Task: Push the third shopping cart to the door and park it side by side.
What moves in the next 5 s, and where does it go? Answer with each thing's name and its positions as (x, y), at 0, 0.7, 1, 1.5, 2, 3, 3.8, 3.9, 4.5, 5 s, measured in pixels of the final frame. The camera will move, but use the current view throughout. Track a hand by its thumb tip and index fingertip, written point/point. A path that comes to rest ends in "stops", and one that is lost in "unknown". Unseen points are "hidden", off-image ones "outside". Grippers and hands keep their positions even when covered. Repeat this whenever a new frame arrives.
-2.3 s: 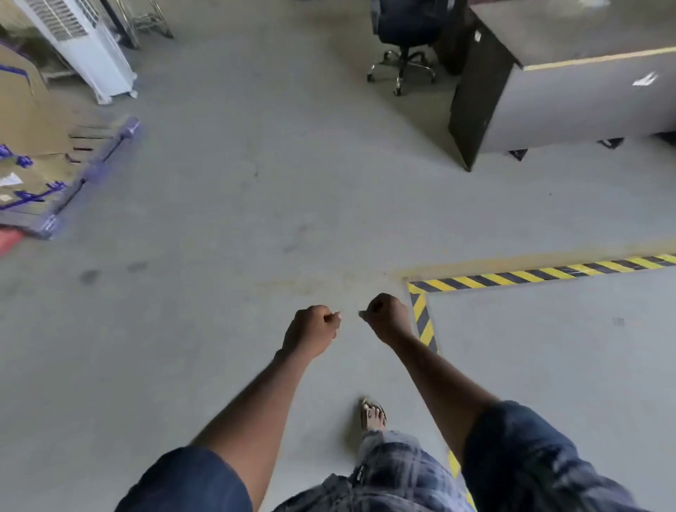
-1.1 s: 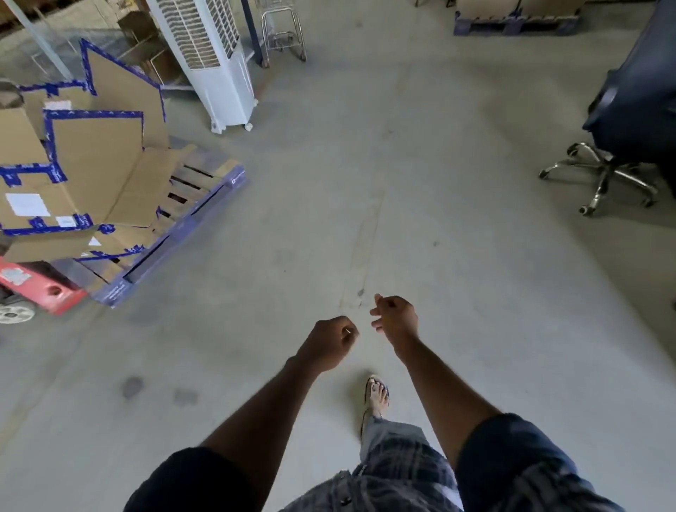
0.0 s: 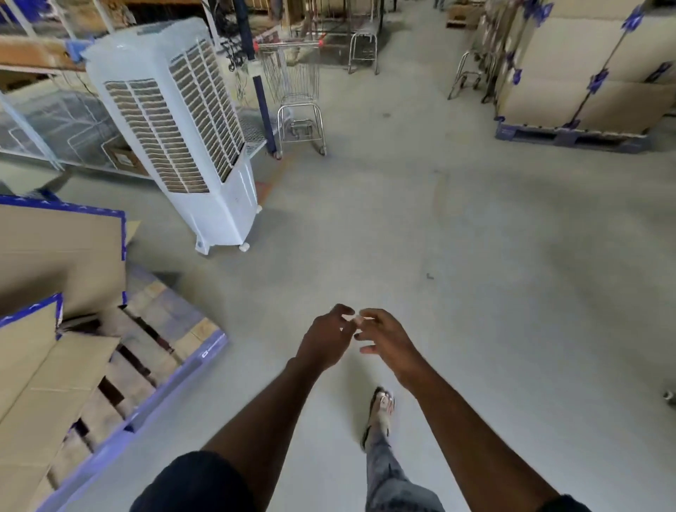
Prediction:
wire shopping cart with one red front corner: (296, 84) (296, 84) (296, 84) (296, 84) (290, 25) (309, 30) (360, 31) (365, 32) (383, 33) (410, 26)
left hand: (356, 321)/(354, 317) (326, 152)/(325, 152) (322, 107)/(320, 114) (311, 77)/(309, 81) (286, 39)/(281, 36) (304, 44)/(298, 49) (348, 44)/(343, 49) (351, 44)/(348, 49) (365, 43)/(365, 44) (392, 38)/(393, 40)
right hand: (357, 320)/(358, 318) (362, 154)/(362, 155) (359, 125)/(359, 125) (339, 80)/(339, 80) (301, 37)/(303, 35) (324, 45)/(327, 48) (368, 52)/(372, 55) (371, 52)/(375, 55) (378, 50)/(380, 52) (405, 45)/(407, 47)

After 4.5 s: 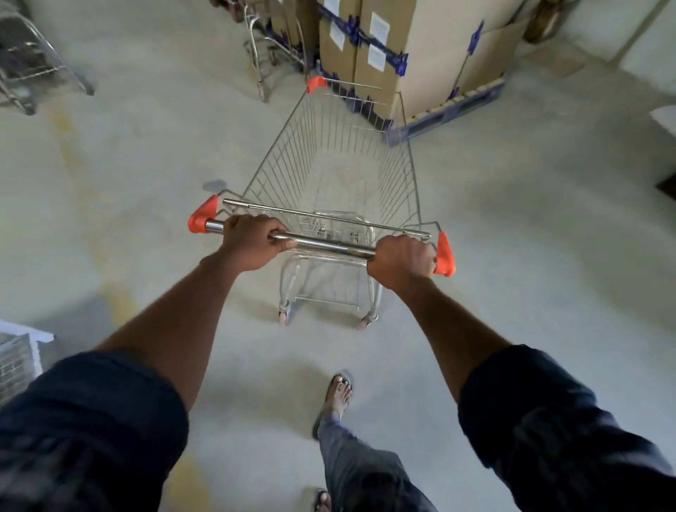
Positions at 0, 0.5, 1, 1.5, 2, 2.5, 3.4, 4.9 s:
wire shopping cart with one red front corner: (340, 190) (350, 108) (377, 77) (429, 109) (498, 151) (599, 193) outside outside
left hand: (293, 240)/(283, 234) (318, 157)/(311, 156) (328, 103)/(327, 101) (375, 116)/(380, 116) (435, 132)/(442, 129) (522, 172)/(527, 174) outside outside
right hand: (381, 260)/(386, 259) (390, 177)/(395, 177) (368, 138)/(375, 144) (386, 166)/(390, 175) (424, 182)/(424, 190) (509, 228)/(506, 237) outside outside

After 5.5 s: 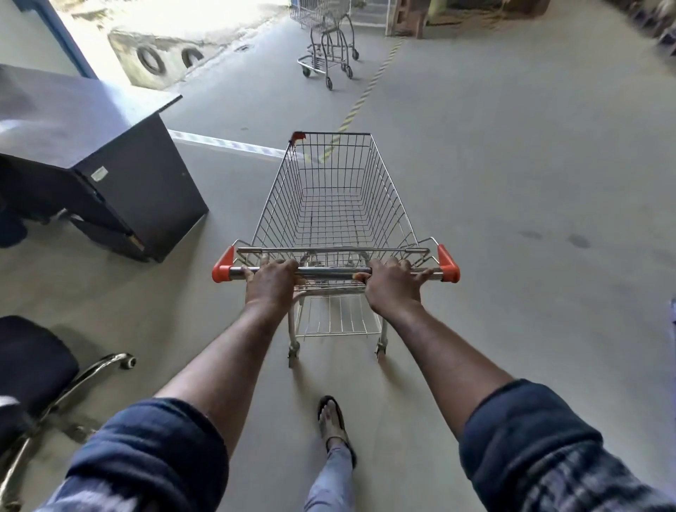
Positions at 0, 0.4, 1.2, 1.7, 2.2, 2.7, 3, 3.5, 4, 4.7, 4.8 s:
wire shopping cart with one red front corner: (334, 211) (356, 115) (405, 30) (411, 2) outside outside outside outside outside outside outside
left hand: (298, 285)/(298, 272) (312, 167)/(323, 161) (377, 78)/(382, 75) (383, 44)/(389, 42) (404, 21)/(404, 21) (392, 10)/(392, 8) (371, 4)/(371, 3) outside outside outside outside
right hand: (379, 281)/(374, 265) (388, 187)/(388, 176) (435, 83)/(428, 81) (438, 43)/(429, 43) (442, 23)/(434, 24) (420, 4)/(415, 8) outside/(393, 1) outside outside outside outside

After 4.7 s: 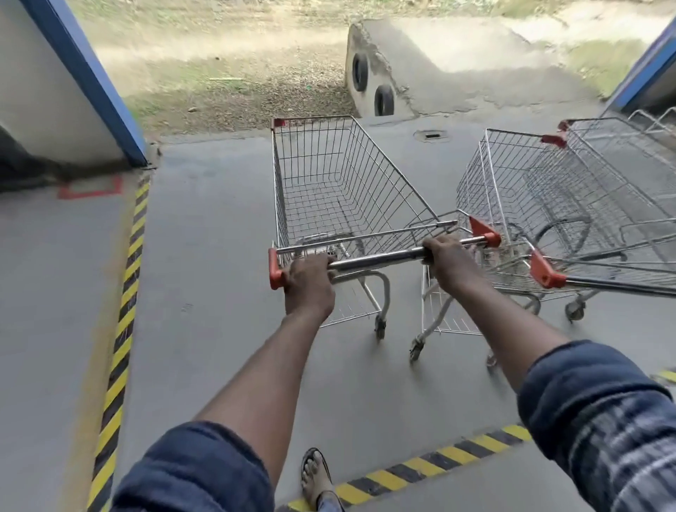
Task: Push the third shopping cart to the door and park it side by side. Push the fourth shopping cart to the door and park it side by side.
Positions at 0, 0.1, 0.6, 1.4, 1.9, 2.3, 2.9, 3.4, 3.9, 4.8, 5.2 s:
wire shopping cart with one red front corner: (338, 198) (335, 187) (345, 186) (354, 243) (354, 243) hidden hidden hidden hidden hidden hidden
left hand: (318, 277)/(331, 260) (322, 267)/(333, 248) (344, 262)/(337, 239) (291, 450)/(251, 417) outside unknown
right hand: (426, 258)/(420, 251) (427, 246)/(419, 238) (417, 247)/(426, 229) (337, 366)/(332, 329) outside outside unknown

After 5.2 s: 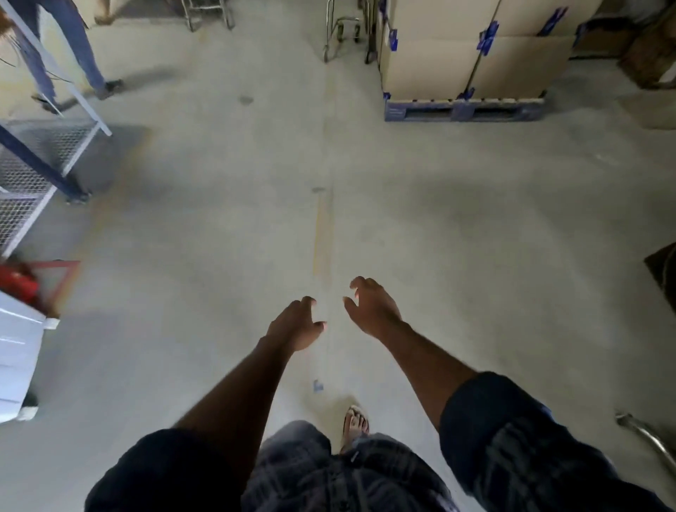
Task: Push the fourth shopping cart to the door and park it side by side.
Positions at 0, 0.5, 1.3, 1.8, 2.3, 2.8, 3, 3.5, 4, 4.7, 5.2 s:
wire shopping cart with two red front corners: (349, 23) (349, 23) (349, 23) (349, 23) (349, 23) (349, 23) outside outside outside outside outside
left hand: (325, 324)/(311, 302) (303, 179)/(291, 172) (299, 29)/(290, 34) outside outside outside outside outside outside outside outside
right hand: (347, 298)/(353, 289) (321, 161)/(327, 160) (314, 30)/(323, 36) outside outside outside outside outside outside outside outside

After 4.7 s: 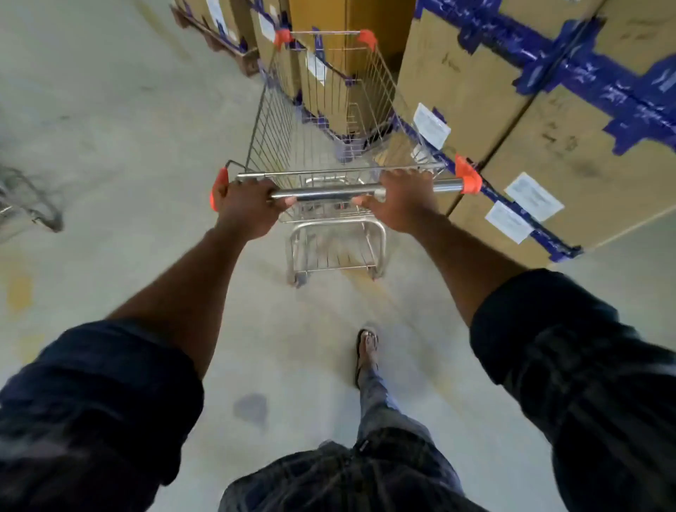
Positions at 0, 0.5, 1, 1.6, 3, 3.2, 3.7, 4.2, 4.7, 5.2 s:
wire shopping cart with two red front corners: (333, 132) (441, 306) outside outside hidden hidden hidden hidden hidden hidden
left hand: (290, 195)/(270, 202) (373, 373)/(346, 349) outside outside unknown
right hand: (355, 202)/(384, 188) (457, 410)/(493, 404) outside outside unknown

